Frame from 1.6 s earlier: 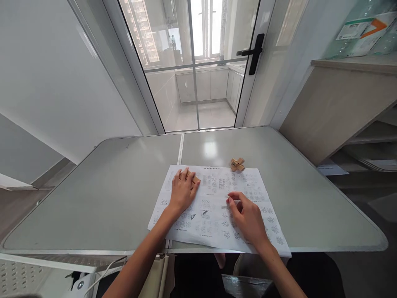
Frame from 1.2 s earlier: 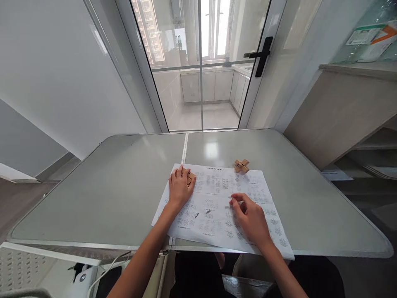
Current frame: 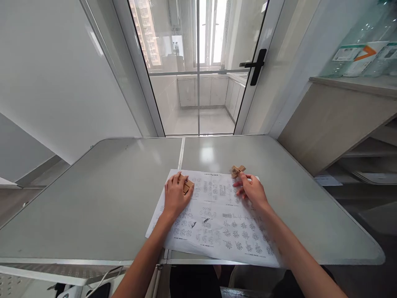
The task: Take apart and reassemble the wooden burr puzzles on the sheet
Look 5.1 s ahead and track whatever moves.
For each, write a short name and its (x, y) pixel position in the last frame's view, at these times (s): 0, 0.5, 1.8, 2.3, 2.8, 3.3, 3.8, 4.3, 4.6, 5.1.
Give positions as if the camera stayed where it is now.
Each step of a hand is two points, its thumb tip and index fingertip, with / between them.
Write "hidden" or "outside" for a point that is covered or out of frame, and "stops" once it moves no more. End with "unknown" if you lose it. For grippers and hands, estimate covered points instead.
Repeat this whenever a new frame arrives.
light wooden burr piece with a small notch: (238, 171) (224, 193) (216, 228) (219, 232) (219, 236) (219, 238) (220, 240) (216, 240) (219, 245) (214, 238)
left hand: (191, 185)/(188, 178) (201, 194)/(199, 180) (220, 244)/(212, 213) (219, 249)/(216, 221) (219, 250)/(218, 224) (219, 252)/(218, 226) (220, 254)/(218, 226) (220, 258)/(216, 227) (223, 263)/(218, 230) (215, 248)/(210, 222)
right hand: (239, 172)/(241, 178) (232, 195)/(228, 200) (225, 231)/(221, 225) (225, 230)/(221, 226) (224, 231)/(226, 234) (224, 233)/(230, 237) (226, 232)/(227, 238) (220, 230)/(222, 236) (217, 236)/(225, 244) (215, 223)/(227, 240)

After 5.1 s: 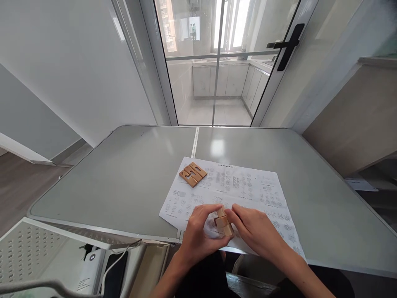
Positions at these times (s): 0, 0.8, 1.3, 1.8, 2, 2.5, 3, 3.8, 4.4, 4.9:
light wooden burr piece with a small notch: (225, 223) (218, 213) (186, 194) (182, 186) stops
light wooden notched burr piece: hidden (237, 208) (240, 209) (240, 208) (240, 208) (233, 206) (234, 208) (235, 212) (234, 209) (226, 205)
light wooden notched burr piece: hidden (231, 210) (234, 209) (234, 208) (234, 207) (238, 207) (240, 207) (240, 212) (241, 206) (238, 210)
left hand: (225, 233)/(222, 208) (223, 225)/(214, 201) (191, 199)/(182, 186) (190, 192)/(179, 179) (219, 212)/(217, 198) (241, 211)/(237, 211) (241, 213)/(236, 209) (235, 218)/(238, 220) (233, 216)/(234, 215) (229, 209)/(226, 206)
right hand: (226, 210)/(237, 227) (244, 201)/(250, 220) (247, 204)/(249, 223) (247, 204)/(250, 222) (247, 203)/(250, 222) (243, 205)/(240, 217) (242, 206)/(238, 215) (242, 207)/(238, 215) (242, 208)/(236, 209) (239, 212)/(233, 211)

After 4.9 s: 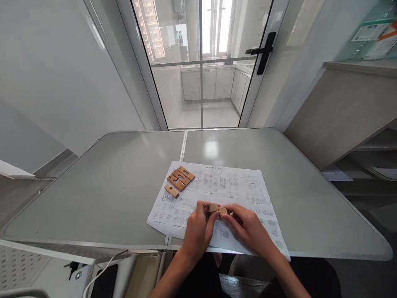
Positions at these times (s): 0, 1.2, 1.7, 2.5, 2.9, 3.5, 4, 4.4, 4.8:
light wooden notched burr piece: (213, 209) (164, 202) (168, 201) (169, 197) stops
light wooden notched burr piece: (224, 212) (215, 221) (215, 218) (164, 208) (165, 203) stops
left hand: (216, 212)/(214, 210) (165, 195)/(161, 193) (160, 195)/(159, 194) (153, 207)/(154, 205) (154, 207)/(156, 206) (156, 209)/(158, 208) stops
right hand: (225, 215)/(220, 213) (223, 222)/(219, 217) (222, 220)/(220, 216) (168, 215)/(170, 215) (168, 209)/(174, 210) (245, 221)/(247, 224) stops

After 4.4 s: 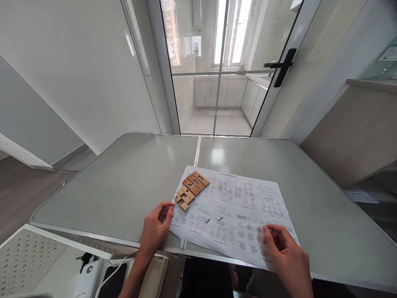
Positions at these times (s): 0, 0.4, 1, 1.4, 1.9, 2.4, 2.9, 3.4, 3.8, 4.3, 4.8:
light wooden burr piece with a small notch: (188, 194) (188, 194) (188, 194) (188, 194) (188, 194) (185, 189) (182, 187) (179, 184) stops
light wooden notched burr piece: (185, 198) (185, 198) (185, 198) (185, 198) (185, 198) (181, 194) (177, 192) stops
light wooden notched burr piece: (181, 203) (181, 203) (181, 203) (181, 203) (181, 203) (178, 199) (173, 196) stops
flat brown wooden slat with a closed slot: (201, 178) (201, 178) (201, 178) (201, 178) (201, 178) (201, 178) (201, 178) (201, 178) (204, 176) (205, 177) (219, 185)
flat brown wooden notched slat: (197, 183) (197, 183) (197, 183) (197, 183) (197, 183) (197, 183) (197, 183) (197, 183) (199, 180) (203, 182) (215, 190)
left hand: (174, 207)/(175, 208) (174, 208)/(175, 208) (175, 208)/(176, 208) (174, 209)/(174, 209) (221, 225)/(219, 210) (207, 212)/(204, 201) (201, 206)/(197, 196) (204, 203)/(197, 189) (209, 205)/(203, 187) (212, 188)/(203, 173) (223, 195)/(218, 180)

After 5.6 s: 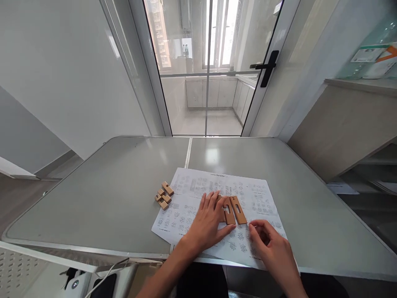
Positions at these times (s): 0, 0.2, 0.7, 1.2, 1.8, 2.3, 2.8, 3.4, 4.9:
flat brown wooden slat with a closed slot: (238, 209) (237, 209) (234, 200) (239, 195) (243, 192) (248, 187) (238, 194) stops
flat brown wooden notched slat: (222, 214) (220, 211) (220, 211) (215, 203) (215, 198) (223, 200) (226, 200) (227, 201) (226, 204)
left hand: (234, 228)/(230, 199) (228, 228)/(224, 198) (227, 226)/(223, 199) (215, 215)/(214, 200) (209, 206)/(210, 205) (213, 205)/(217, 209) (216, 204)/(219, 212) (219, 206)/(226, 210) (228, 216)/(232, 221)
right hand: (250, 226)/(251, 230) (245, 220)/(246, 220) (235, 199)/(239, 200) (235, 195)/(239, 203) (241, 192)/(241, 197) (248, 190)/(240, 186) (242, 195)/(234, 200) (243, 195)/(234, 184) (237, 197)/(233, 184)

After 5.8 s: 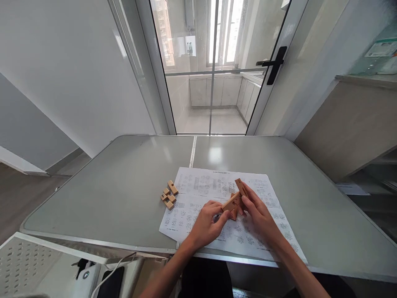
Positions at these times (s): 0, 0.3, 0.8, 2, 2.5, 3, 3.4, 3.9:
flat brown wooden slat with a closed slot: (243, 190) (243, 189) (242, 189) (232, 198) (229, 199) (227, 199) stops
flat brown wooden notched slat: (231, 202) (233, 201) (233, 201) (236, 198) (237, 196) (236, 196) (233, 195) (232, 195)
left hand: (231, 213)/(235, 219) (230, 212)/(235, 219) (228, 211)/(234, 218) (231, 210)/(235, 219) (233, 209)/(234, 218) (230, 206)/(231, 211) stops
right hand: (244, 196)/(239, 182) (249, 194)/(235, 188) (248, 195)/(237, 184) (235, 207)/(227, 189) (235, 208)/(226, 189) (233, 210)/(225, 191) (234, 208)/(228, 189) (235, 207)/(231, 188)

